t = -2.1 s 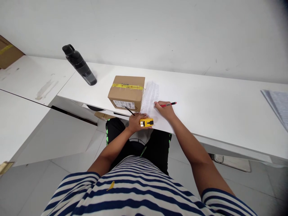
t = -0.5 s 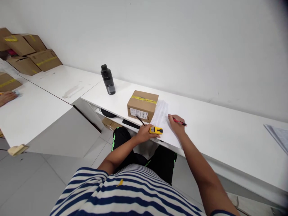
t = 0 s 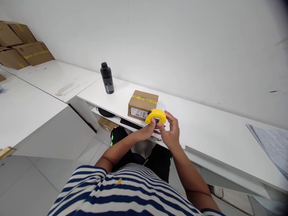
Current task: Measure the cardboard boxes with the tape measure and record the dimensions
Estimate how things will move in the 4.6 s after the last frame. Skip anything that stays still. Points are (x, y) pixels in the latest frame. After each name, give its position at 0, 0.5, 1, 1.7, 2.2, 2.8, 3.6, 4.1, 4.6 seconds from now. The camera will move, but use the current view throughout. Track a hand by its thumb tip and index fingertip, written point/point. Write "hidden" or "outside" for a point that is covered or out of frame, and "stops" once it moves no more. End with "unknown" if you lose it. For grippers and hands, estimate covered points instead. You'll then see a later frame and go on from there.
yellow tape measure: (156, 117) (159, 120) (179, 107) (166, 103) (168, 115) (166, 128) (151, 135) (145, 124) (144, 114)
red and black pen: (173, 122) (169, 122) (164, 123) stops
left hand: (154, 119)/(168, 126) (142, 119)/(147, 121) (127, 94)/(121, 100) (134, 95)/(131, 100) (152, 101)/(150, 110) (167, 114)/(159, 122) (153, 124)/(148, 121) (155, 88)/(156, 87) unknown
right hand: (157, 126)/(165, 113) (157, 127)/(164, 112) (179, 112)/(188, 99) (165, 107)/(170, 97) (164, 121)/(181, 112) (153, 128)/(174, 118) (137, 141)/(151, 125) (133, 127)/(147, 116) (134, 113)/(146, 107)

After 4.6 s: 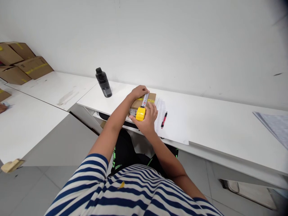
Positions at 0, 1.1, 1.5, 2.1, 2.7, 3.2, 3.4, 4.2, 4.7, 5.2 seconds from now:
small cardboard box with yellow tape: (141, 104) (141, 104) (132, 98) (131, 108) (130, 107) (137, 100) stops
yellow tape measure: (141, 113) (152, 127) (158, 124) (128, 89) (136, 92) (160, 97) (158, 98) (177, 107) (158, 122) (156, 120)
red and black pen: (164, 120) (164, 120) (164, 120) (164, 120) (164, 120) (164, 120) (164, 120) (164, 120) (164, 120) (166, 113)
right hand: (131, 114)/(142, 106) (140, 129)/(154, 118) (154, 127)/(160, 112) (126, 94)/(127, 86) (136, 99)/(134, 89) (157, 103)/(157, 92) (156, 104)/(156, 93) (171, 110)/(180, 102) (169, 115)/(169, 113) (170, 113)/(170, 109)

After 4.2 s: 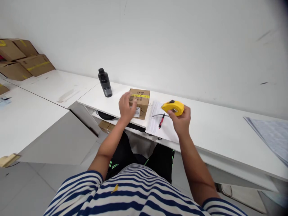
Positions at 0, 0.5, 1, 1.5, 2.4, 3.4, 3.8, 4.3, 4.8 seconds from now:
yellow tape measure: (173, 108) (156, 122) (153, 120) (151, 117) (151, 118) (151, 118) (151, 118) (152, 118) (151, 120)
red and black pen: (162, 121) (162, 121) (164, 115) (173, 121) (173, 122) (173, 121) (174, 122) (173, 122) (161, 117)
left hand: (138, 101)/(133, 94) (158, 120)/(155, 119) (154, 116)/(153, 118) (150, 113)/(150, 114) (151, 114)/(151, 115) (152, 113)/(150, 115) (152, 114)/(150, 116) (152, 114)/(150, 116) (155, 121)/(149, 120)
right hand: (168, 111)/(176, 104) (166, 115)/(166, 115) (167, 114)/(167, 111) (166, 114)/(162, 118) (165, 117)/(164, 122) (166, 116)/(165, 122) (167, 116)/(167, 122) (166, 116)/(166, 121) (159, 120)/(161, 113)

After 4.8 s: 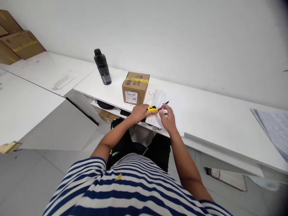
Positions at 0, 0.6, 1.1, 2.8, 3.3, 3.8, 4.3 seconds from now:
small cardboard box with yellow tape: (136, 88) (136, 88) (136, 88) (136, 88) (136, 88) (135, 97) (128, 99)
yellow tape measure: (152, 110) (143, 93) (164, 77) (130, 106) (132, 101) (151, 102) (154, 94)
left hand: (156, 112)/(150, 110) (135, 97)/(138, 91) (125, 78)/(121, 79) (140, 79)/(137, 77) (140, 83)/(139, 85) (148, 89)/(148, 92) (123, 106)/(117, 91)
right hand: (160, 111)/(163, 103) (138, 100)/(143, 90) (160, 83)/(168, 71) (121, 108)/(131, 96) (120, 102)/(130, 91) (147, 105)/(159, 94) (150, 91)/(157, 86)

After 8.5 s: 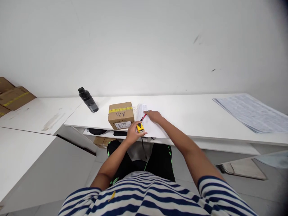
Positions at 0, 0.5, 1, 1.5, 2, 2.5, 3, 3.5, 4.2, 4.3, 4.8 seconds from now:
yellow tape measure: (140, 128) (141, 123) stops
red and black pen: (144, 116) (156, 111) (155, 115) (156, 114) stops
left hand: (146, 133)/(141, 124) (144, 118)/(143, 118) (135, 114)/(140, 115) stops
right hand: (147, 114)/(146, 112) (151, 106)/(150, 111) (148, 114)/(152, 119) (148, 115)/(152, 119) (149, 115)/(153, 119) (149, 115)/(152, 119) (149, 115)/(154, 118) (150, 114)/(155, 118) stops

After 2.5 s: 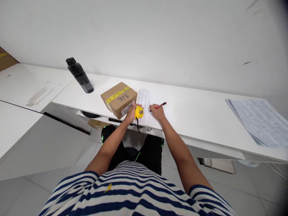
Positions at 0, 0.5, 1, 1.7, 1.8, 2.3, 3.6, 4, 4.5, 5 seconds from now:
red and black pen: (158, 106) (159, 107) (159, 106) (161, 106) (160, 106) (160, 106) (160, 107) (160, 107) (156, 100) (151, 98)
right hand: (150, 106)/(153, 110) (150, 105)/(154, 110) (152, 105)/(156, 110) (153, 103)/(157, 110) (153, 103)/(156, 109) (153, 103)/(155, 109) (153, 101)/(150, 107) (153, 103)/(155, 101) (157, 103)/(164, 97) (151, 100)/(153, 95)

